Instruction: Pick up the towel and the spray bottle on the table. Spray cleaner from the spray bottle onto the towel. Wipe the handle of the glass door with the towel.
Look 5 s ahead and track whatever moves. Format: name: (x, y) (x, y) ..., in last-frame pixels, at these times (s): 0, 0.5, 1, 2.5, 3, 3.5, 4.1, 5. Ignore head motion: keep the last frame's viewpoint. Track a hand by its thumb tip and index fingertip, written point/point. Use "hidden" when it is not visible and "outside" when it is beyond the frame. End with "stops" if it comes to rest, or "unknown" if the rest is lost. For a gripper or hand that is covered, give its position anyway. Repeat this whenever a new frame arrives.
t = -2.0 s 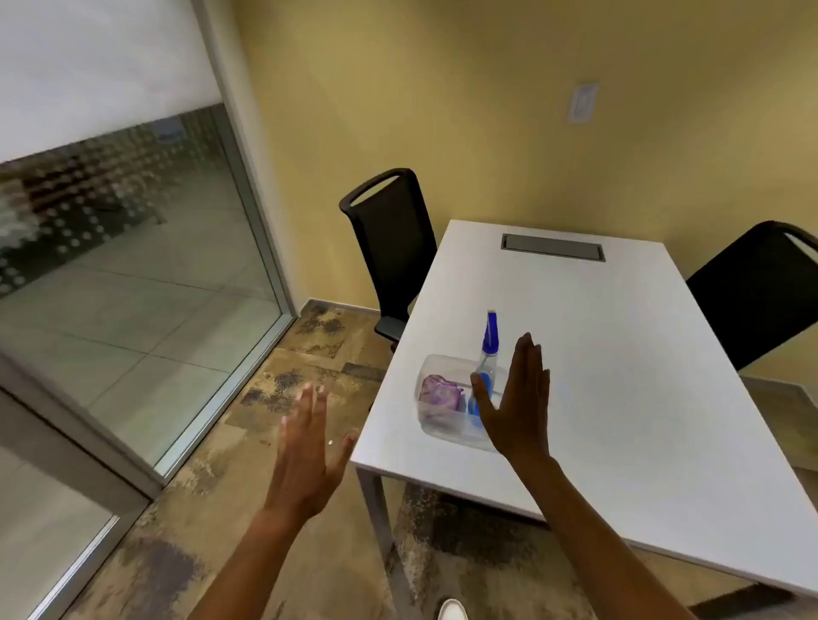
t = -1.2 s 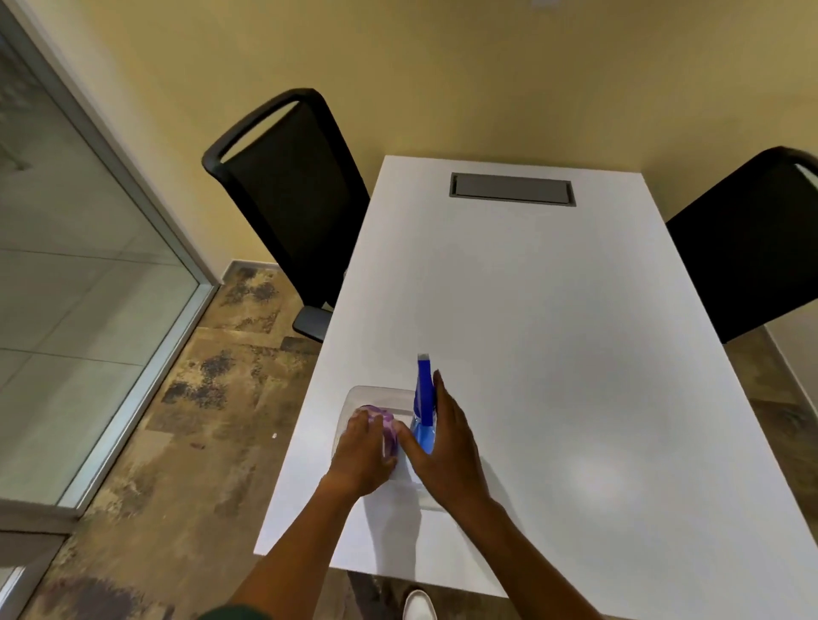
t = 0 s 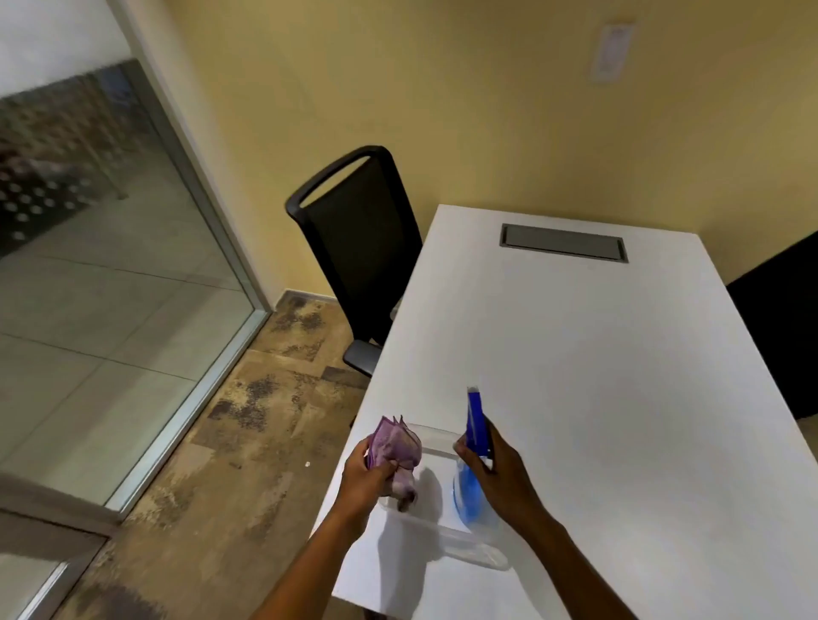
purple towel: (395, 455) (344, 440) (343, 450) (406, 463) (426, 464) (432, 474) (379, 485) outside
blue spray bottle: (473, 463) (468, 499) (446, 576) (549, 614) (602, 568) (591, 557) (587, 559) hidden
left hand: (397, 462)/(391, 438) (340, 442)/(354, 419) (336, 430)/(362, 417) (386, 431)/(412, 429) (402, 432)/(428, 431) (406, 443)/(431, 442) (361, 460)/(383, 451) outside
right hand: (456, 451)/(466, 428) (432, 456)/(439, 450) (395, 553)/(415, 509) (543, 561)/(538, 518) (589, 527)/(599, 511) (582, 522)/(595, 510) (458, 570)/(455, 570) outside

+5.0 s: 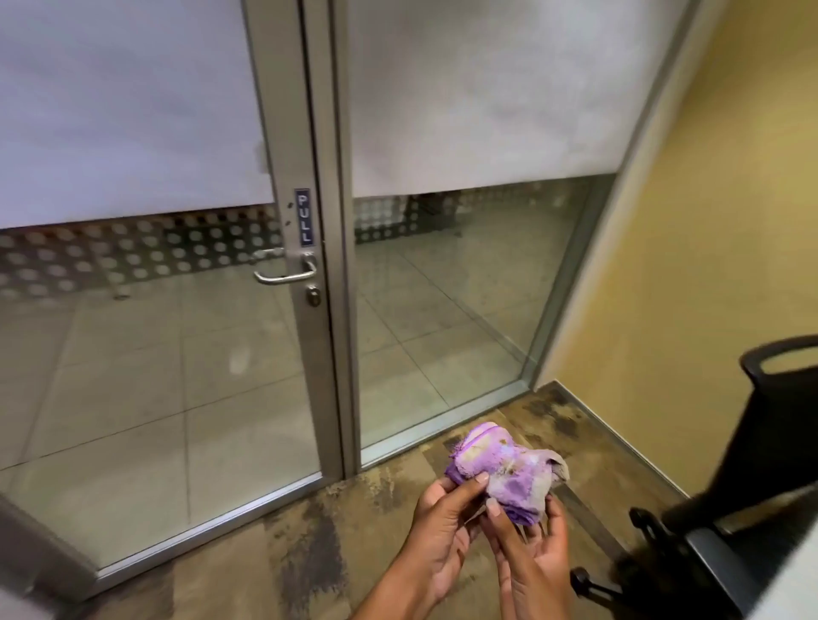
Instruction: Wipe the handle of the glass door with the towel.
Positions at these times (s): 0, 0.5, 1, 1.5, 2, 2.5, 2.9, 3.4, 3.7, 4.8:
purple towel: (506, 472) (399, 344) (332, 232) (286, 195) (290, 236) (288, 237) (283, 236) (315, 258) (307, 260) (263, 276)
left hand: (492, 493)/(495, 478) (386, 375)/(387, 368) (252, 211)/(247, 171) (223, 152)/(219, 112) (224, 156)/(218, 119) stops
right hand: (493, 525)/(534, 477) (397, 360)/(407, 342) (330, 248)/(338, 224) (288, 216)/(294, 187) (296, 252)/(293, 227) (295, 249)/(289, 230) (287, 240)/(282, 221) (323, 262)/(313, 244) (312, 263)/(305, 254) (262, 269)/(261, 269)

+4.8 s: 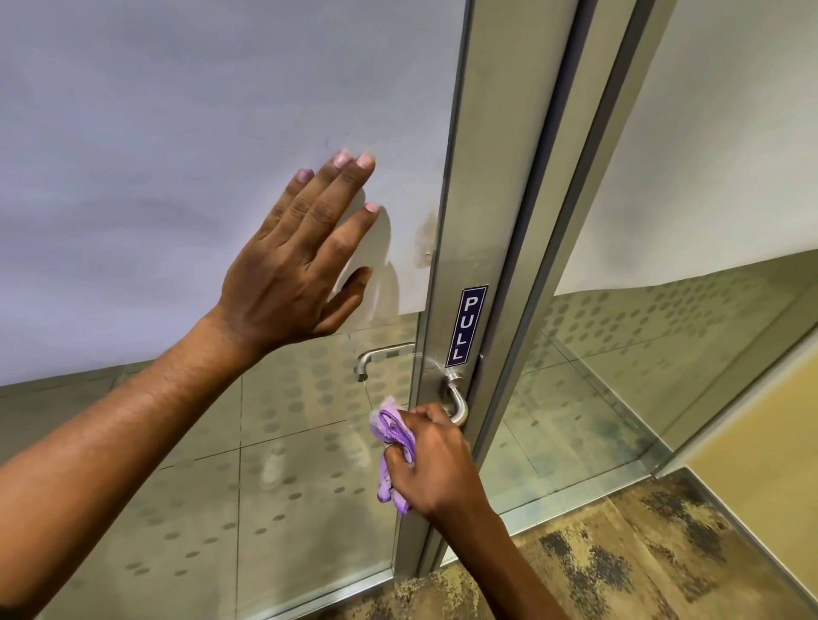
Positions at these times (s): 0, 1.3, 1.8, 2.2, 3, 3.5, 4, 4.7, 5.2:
purple towel: (394, 450) (473, 409) (457, 420) (398, 436) (354, 534) (457, 442) (332, 507) (482, 347) (444, 376)
right hand: (395, 440)/(388, 429) (471, 417)/(468, 417) (451, 441)/(466, 405) (394, 453)/(397, 413) (353, 555)/(347, 510) (451, 465)/(464, 427) (336, 521)/(341, 482) (490, 356)/(503, 318) (449, 381)/(452, 350)

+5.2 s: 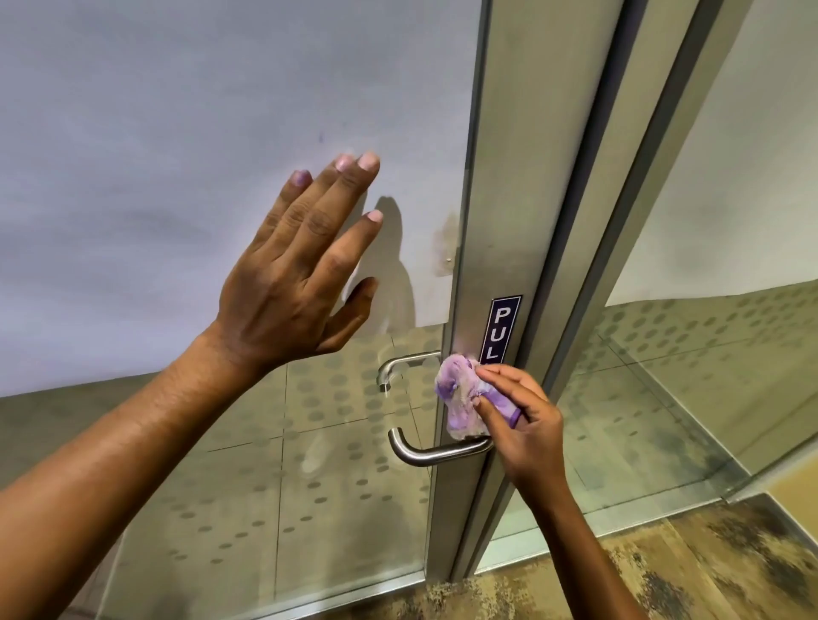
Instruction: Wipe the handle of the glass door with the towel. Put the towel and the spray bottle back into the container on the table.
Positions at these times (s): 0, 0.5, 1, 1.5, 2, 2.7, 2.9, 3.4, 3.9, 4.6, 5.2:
purple towel: (470, 395) (478, 382) (497, 334) (492, 397) outside hidden hidden hidden hidden hidden hidden
left hand: (367, 259)/(366, 198) (368, 257)/(368, 197) (368, 259)/(364, 195) (390, 291)/(372, 201) (484, 387)/(449, 240) unknown
right hand: (476, 401)/(480, 366) (488, 388)/(485, 355) (506, 343)/(510, 309) (500, 398)/(496, 374) (798, 528)/outside unknown

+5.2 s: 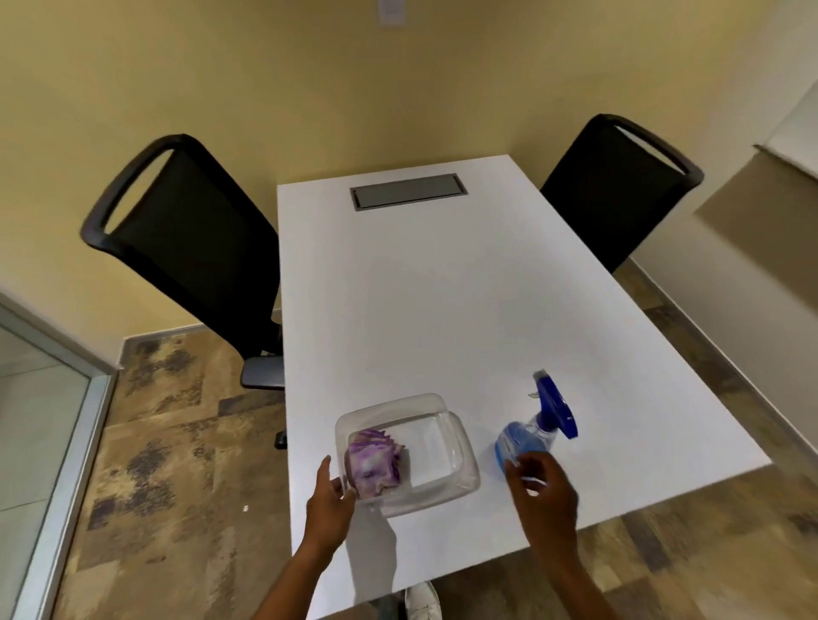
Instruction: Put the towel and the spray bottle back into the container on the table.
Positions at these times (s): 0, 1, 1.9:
blue spray bottle: (533, 432) (512, 410) (430, 423)
right hand: (506, 464)/(518, 459) (504, 414)/(529, 386) (413, 421)/(434, 394)

